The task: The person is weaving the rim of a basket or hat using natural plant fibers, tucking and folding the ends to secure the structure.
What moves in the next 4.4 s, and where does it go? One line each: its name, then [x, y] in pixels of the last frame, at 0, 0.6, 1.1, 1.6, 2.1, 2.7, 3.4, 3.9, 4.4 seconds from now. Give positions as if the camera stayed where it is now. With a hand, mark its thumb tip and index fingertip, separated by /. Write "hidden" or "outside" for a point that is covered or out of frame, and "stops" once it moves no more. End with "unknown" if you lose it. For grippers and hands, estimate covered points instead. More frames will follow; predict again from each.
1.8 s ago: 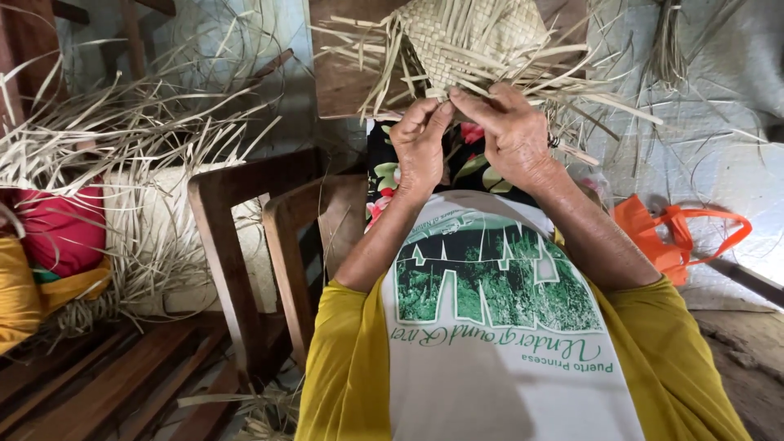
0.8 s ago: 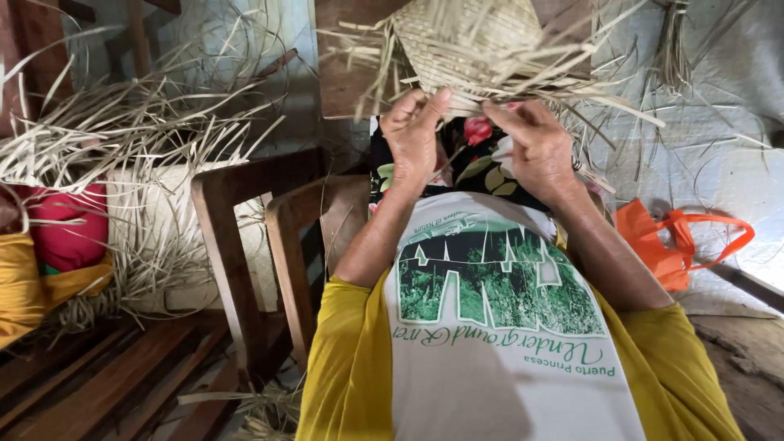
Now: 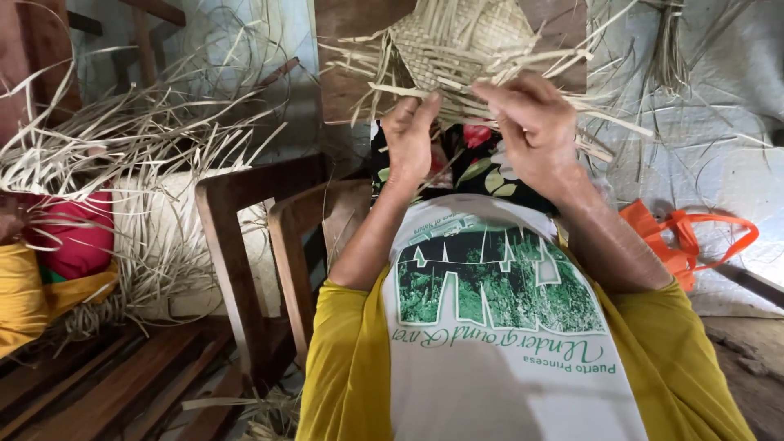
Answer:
partly woven straw basket with loose fiber ends: [461, 49] [465, 51] [470, 51] [473, 54] [476, 55] [476, 56] [478, 54] stops
left hand: [436, 96]/[409, 129] [422, 89]/[412, 124] [432, 91]/[426, 126] [439, 98]/[429, 128] [450, 90]/[426, 126] [437, 111]/[443, 90] [455, 112]/[451, 106] stops
right hand: [498, 98]/[482, 87] [489, 118]/[467, 109] [491, 117]/[467, 108] [486, 117]/[466, 111] [484, 117]/[474, 109] [480, 115]/[477, 107] [481, 115]/[484, 106] [474, 109]/[475, 104] [478, 110]/[477, 107]

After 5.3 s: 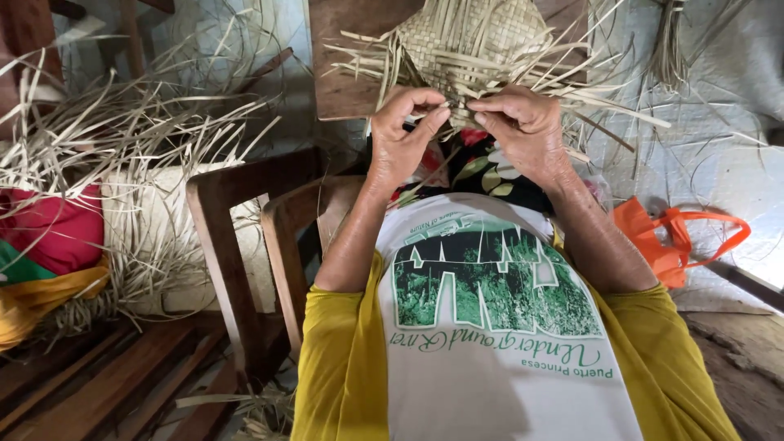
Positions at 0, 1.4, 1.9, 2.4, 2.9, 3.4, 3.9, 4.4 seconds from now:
partly woven straw basket with loose fiber ends: [472, 49] [473, 44] [467, 47] [468, 31] [470, 39] [461, 2] [439, 11] [438, 8]
left hand: [449, 108]/[443, 95] [448, 122]/[436, 115] [460, 101]/[455, 99] [454, 85]/[435, 111] [448, 87]/[427, 114] [431, 60]/[418, 95] [422, 89]/[418, 69] [410, 84]/[409, 69]
right hand: [474, 113]/[470, 103] [478, 109]/[477, 95] [491, 116]/[465, 105] [525, 124]/[493, 109] [536, 138]/[495, 117] [514, 95]/[526, 68] [453, 88]/[460, 79] [456, 92]/[447, 85]

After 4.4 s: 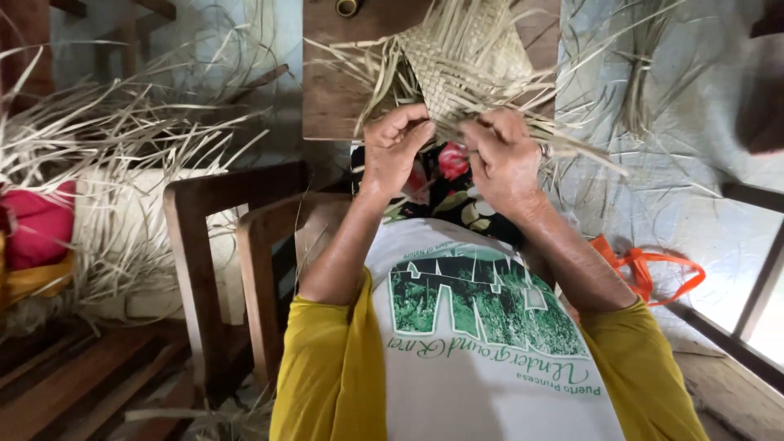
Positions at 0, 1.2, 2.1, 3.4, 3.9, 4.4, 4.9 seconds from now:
partly woven straw basket with loose fiber ends: [463, 64] [500, 96] [485, 110] [486, 117] [495, 115] [497, 111] [497, 118]
left hand: [433, 124]/[433, 111] [504, 274]/[493, 271] [464, 167]/[451, 151] [448, 152]/[452, 170] [458, 156]/[446, 182] [471, 153]/[453, 173] [470, 160]/[469, 164]
right hand: [472, 136]/[466, 128] [506, 154]/[506, 153] [488, 169]/[489, 169] [496, 173]/[474, 164] [500, 174]/[479, 167] [502, 175]/[486, 163] [495, 179]/[488, 171]

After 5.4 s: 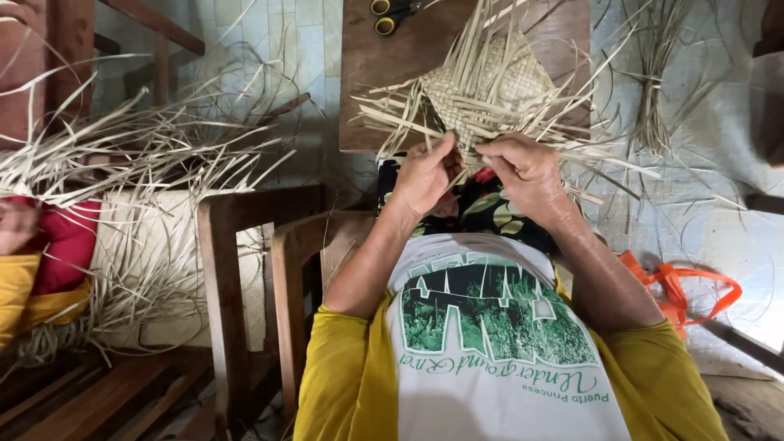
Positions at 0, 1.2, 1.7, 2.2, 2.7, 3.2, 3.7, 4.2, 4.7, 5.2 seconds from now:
partly woven straw basket with loose fiber ends: [485, 94] [485, 96] [487, 92] [479, 95] [478, 98] [478, 95] [469, 93] [468, 95] [460, 97] [473, 98]
left hand: [455, 135]/[455, 147] [460, 155]/[459, 157] [476, 151]/[469, 148] [456, 148]/[452, 151] [455, 153]/[453, 153] [444, 169]/[434, 181] [461, 152]/[461, 143] [453, 149]/[453, 153] [441, 141]/[432, 157] [463, 160]/[447, 155]
right hand: [483, 156]/[475, 148] [485, 154]/[477, 146] [486, 151]/[483, 142] [481, 150]/[481, 143] [479, 158]/[479, 149] [477, 150]/[476, 141] [468, 150]/[467, 140] [492, 161]/[462, 148] [528, 174]/[497, 161] [555, 184]/[537, 164]

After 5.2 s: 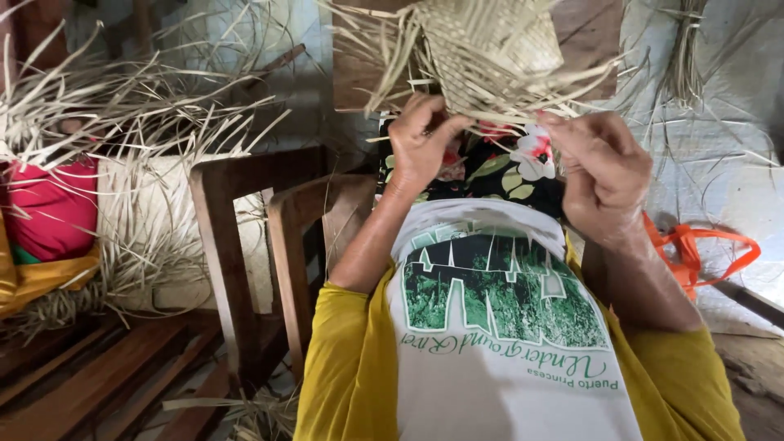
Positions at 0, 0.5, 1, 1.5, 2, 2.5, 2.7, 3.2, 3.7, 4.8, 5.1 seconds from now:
left hand: [472, 120]/[454, 114] [432, 94]/[429, 121] [428, 91]/[425, 124] [433, 93]/[434, 121] [454, 103]/[445, 93] [455, 104]/[447, 96] [449, 105]/[433, 96] [447, 93]/[450, 90] [452, 94]/[428, 127] [460, 107]/[460, 89] [464, 129]/[451, 124]
right hand: [575, 146]/[556, 125] [509, 111]/[490, 105] [486, 128]/[462, 122] [492, 124]/[466, 117] [502, 112]/[479, 105] [497, 118]/[479, 107] [494, 116]/[474, 106] [493, 112]/[474, 109] [483, 111]/[474, 108] [487, 111]/[484, 108] [484, 112]/[483, 108]

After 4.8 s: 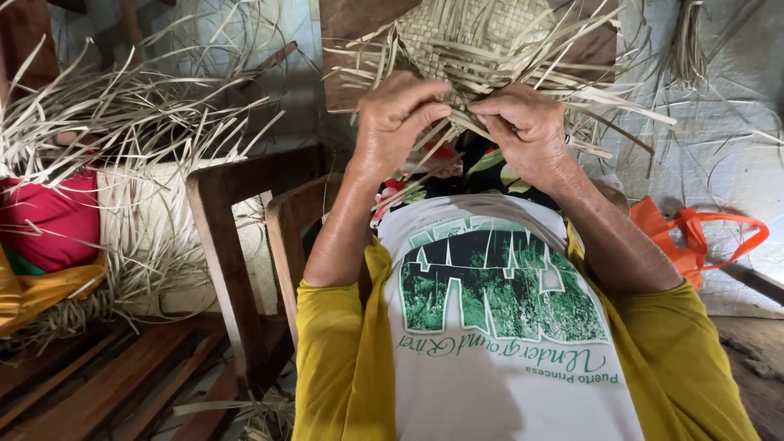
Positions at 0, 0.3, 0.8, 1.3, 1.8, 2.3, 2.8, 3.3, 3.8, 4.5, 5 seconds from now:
partly woven straw basket with loose fiber ends: [474, 44] [475, 43] [479, 41] [476, 40] [474, 40] [481, 37] [472, 37] [467, 39] [457, 39] [470, 37] [472, 41]
left hand: [448, 109]/[447, 90] [451, 133]/[437, 128] [453, 105]/[447, 104] [448, 105]/[445, 105] [453, 103]/[449, 104] [429, 131]/[414, 132] [456, 103]/[446, 114] [462, 100]/[450, 111] [435, 85]/[414, 122] [452, 105]/[443, 106] [448, 91]/[446, 113]
right hand: [478, 109]/[473, 107] [475, 111]/[472, 107] [480, 107]/[479, 101] [478, 105]/[477, 99] [473, 104]/[473, 100] [481, 99]/[482, 97] [487, 106]/[463, 100] [500, 113]/[471, 106] [551, 129]/[531, 112] [478, 104]/[484, 99] [522, 95]/[485, 122]

